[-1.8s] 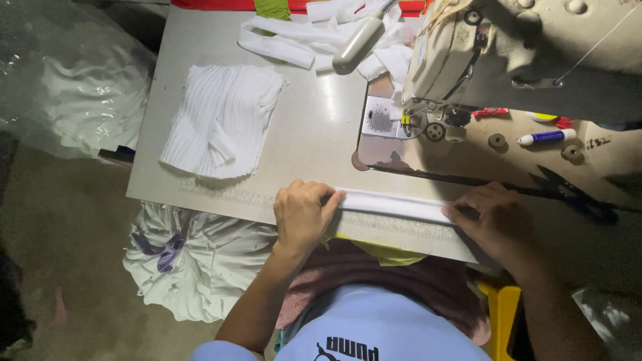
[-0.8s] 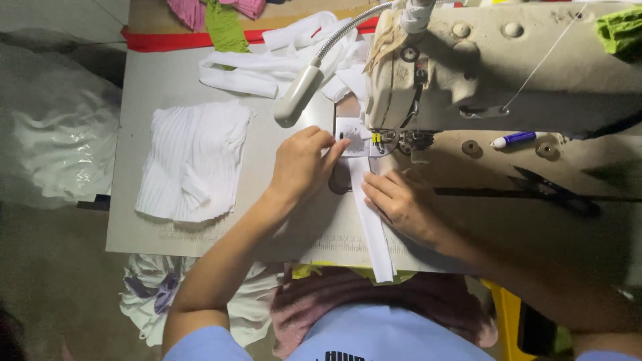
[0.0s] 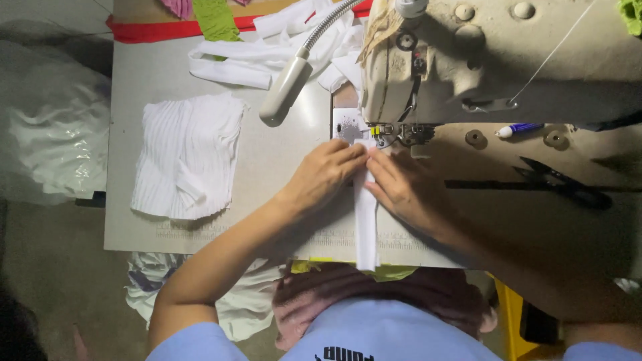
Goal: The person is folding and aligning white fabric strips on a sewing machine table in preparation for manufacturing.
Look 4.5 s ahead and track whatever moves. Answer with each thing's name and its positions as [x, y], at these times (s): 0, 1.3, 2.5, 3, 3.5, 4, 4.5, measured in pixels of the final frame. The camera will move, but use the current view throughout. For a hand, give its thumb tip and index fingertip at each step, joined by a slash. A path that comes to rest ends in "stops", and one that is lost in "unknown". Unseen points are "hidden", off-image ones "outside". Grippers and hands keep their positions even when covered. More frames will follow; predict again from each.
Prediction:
white ribbed fabric strip: [366, 206] [365, 195] [362, 194] [364, 168] stops
left hand: [358, 162]/[364, 158] [368, 159]/[368, 150] [359, 172]/[365, 164] [360, 148]/[366, 128] [363, 221]/[368, 215] [355, 212]/[357, 210] [365, 219]/[368, 219]

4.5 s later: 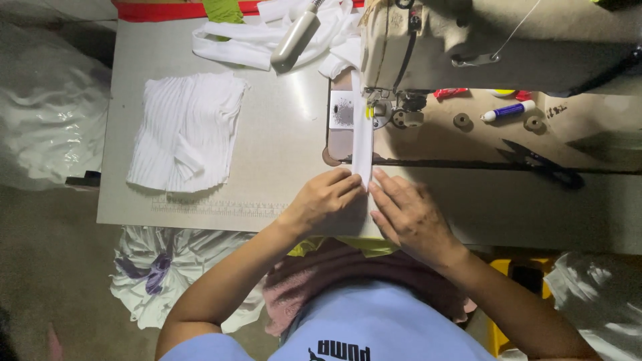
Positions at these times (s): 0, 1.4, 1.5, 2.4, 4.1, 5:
white ribbed fabric strip: [362, 130] [354, 83] [354, 78] [345, 67] stops
white ribbed fabric strip: hidden hidden hidden [154, 159] [359, 194] [377, 174]
left hand: [360, 188]/[362, 189] [363, 135]/[366, 129] [359, 133]/[363, 127] [169, 155]/[157, 155] [329, 185]/[322, 160] [322, 177]/[326, 174]
right hand: [373, 210]/[367, 187] [374, 150]/[368, 141] [375, 143]/[369, 134] [381, 198]/[374, 188] unknown

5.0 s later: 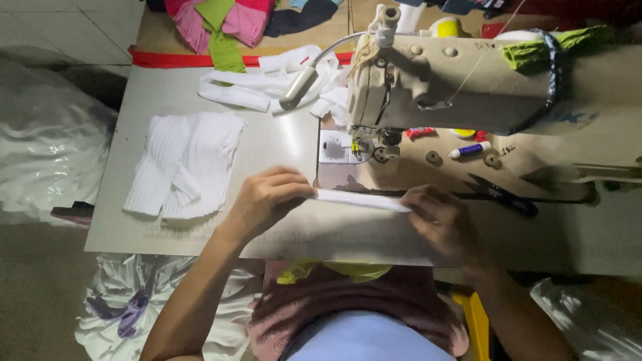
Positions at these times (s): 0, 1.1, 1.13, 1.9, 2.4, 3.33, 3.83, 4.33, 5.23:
white ribbed fabric strip: [359, 200] [353, 222] [355, 222] [364, 207] [357, 205] [343, 193] stops
left hand: [310, 200]/[314, 198] [309, 217]/[307, 212] [308, 216]/[307, 211] [346, 158]/[345, 159] [347, 173]/[346, 172] [348, 162]/[352, 157] [346, 165]/[357, 156] [341, 164]/[357, 154] [348, 184]/[354, 171]
right hand: [407, 217]/[401, 207] [405, 217]/[411, 218] [405, 216]/[410, 217] [353, 209]/[348, 199] [353, 203]/[345, 188] [344, 190]/[355, 166] [521, 192]/[528, 190] [571, 192]/[562, 184] [343, 233]/[350, 196]

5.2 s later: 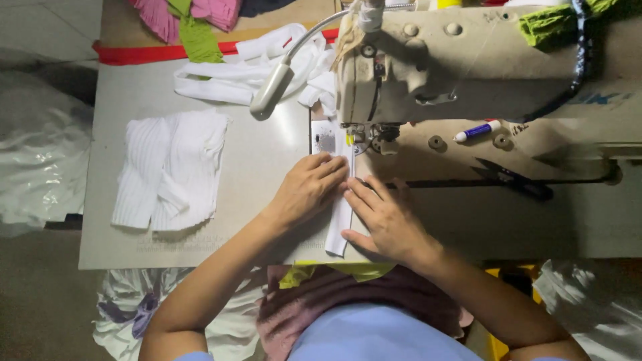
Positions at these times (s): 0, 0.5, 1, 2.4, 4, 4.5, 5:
white ribbed fabric strip: [343, 196] [344, 164] [345, 167] [336, 116] [321, 114] stops
white ribbed fabric strip: hidden hidden hidden hidden hidden [152, 171] [119, 169]
left hand: [345, 182]/[349, 168] [337, 200]/[340, 195] [337, 215]/[341, 213] [337, 164]/[344, 152] [173, 171]/[169, 167] [161, 174]/[149, 178] [88, 158]/[108, 170]
right hand: [343, 235]/[347, 195] [377, 212]/[372, 194] [364, 236]/[353, 221] [369, 161]/[355, 148] unknown

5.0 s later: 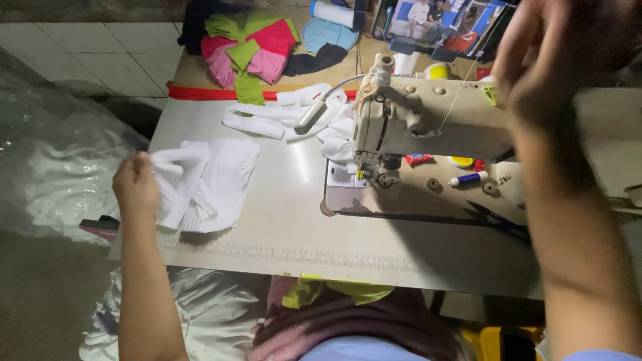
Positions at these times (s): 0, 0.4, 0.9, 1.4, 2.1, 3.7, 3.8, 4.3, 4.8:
white ribbed fabric strip: [173, 170] [332, 267] [359, 237] [361, 243] [358, 238] [349, 227] [347, 221] stops
left hand: [153, 157]/[164, 171] [317, 271]/[322, 253] [315, 230]/[316, 226] [315, 245]/[319, 241] [314, 233]/[311, 232] [345, 183]/[344, 177] [349, 189]/[353, 186] [354, 184]/[359, 177] [351, 191]/[361, 177]

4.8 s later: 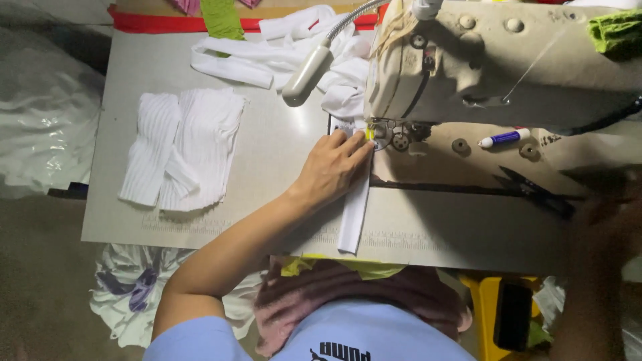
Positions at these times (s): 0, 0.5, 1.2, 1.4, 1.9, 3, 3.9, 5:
white ribbed fabric strip: [344, 102] [344, 102] [344, 102] [344, 102] [346, 75] hidden hidden hidden
white ribbed fabric strip: [356, 191] [358, 193] [360, 170] [362, 156] [360, 155] [363, 150] [364, 153] [356, 105]
tangled chain of sewn white strips: [281, 53] [281, 53] [281, 53] [281, 53] [279, 58] [256, 50] stops
left hand: [357, 159]/[371, 142] [367, 157]/[351, 160] [359, 149]/[362, 131] [345, 151]/[352, 139] [349, 118]/[359, 102] [354, 207]/[354, 205] [363, 177]/[348, 175] [363, 161]/[365, 156]
right hand: [614, 205]/[619, 179] [354, 225]/[362, 191] [361, 195]/[365, 172] [377, 190]/[379, 168] [351, 231]/[353, 204] [388, 232]/[381, 223] [374, 230]/[362, 212] [374, 168]/[367, 156]

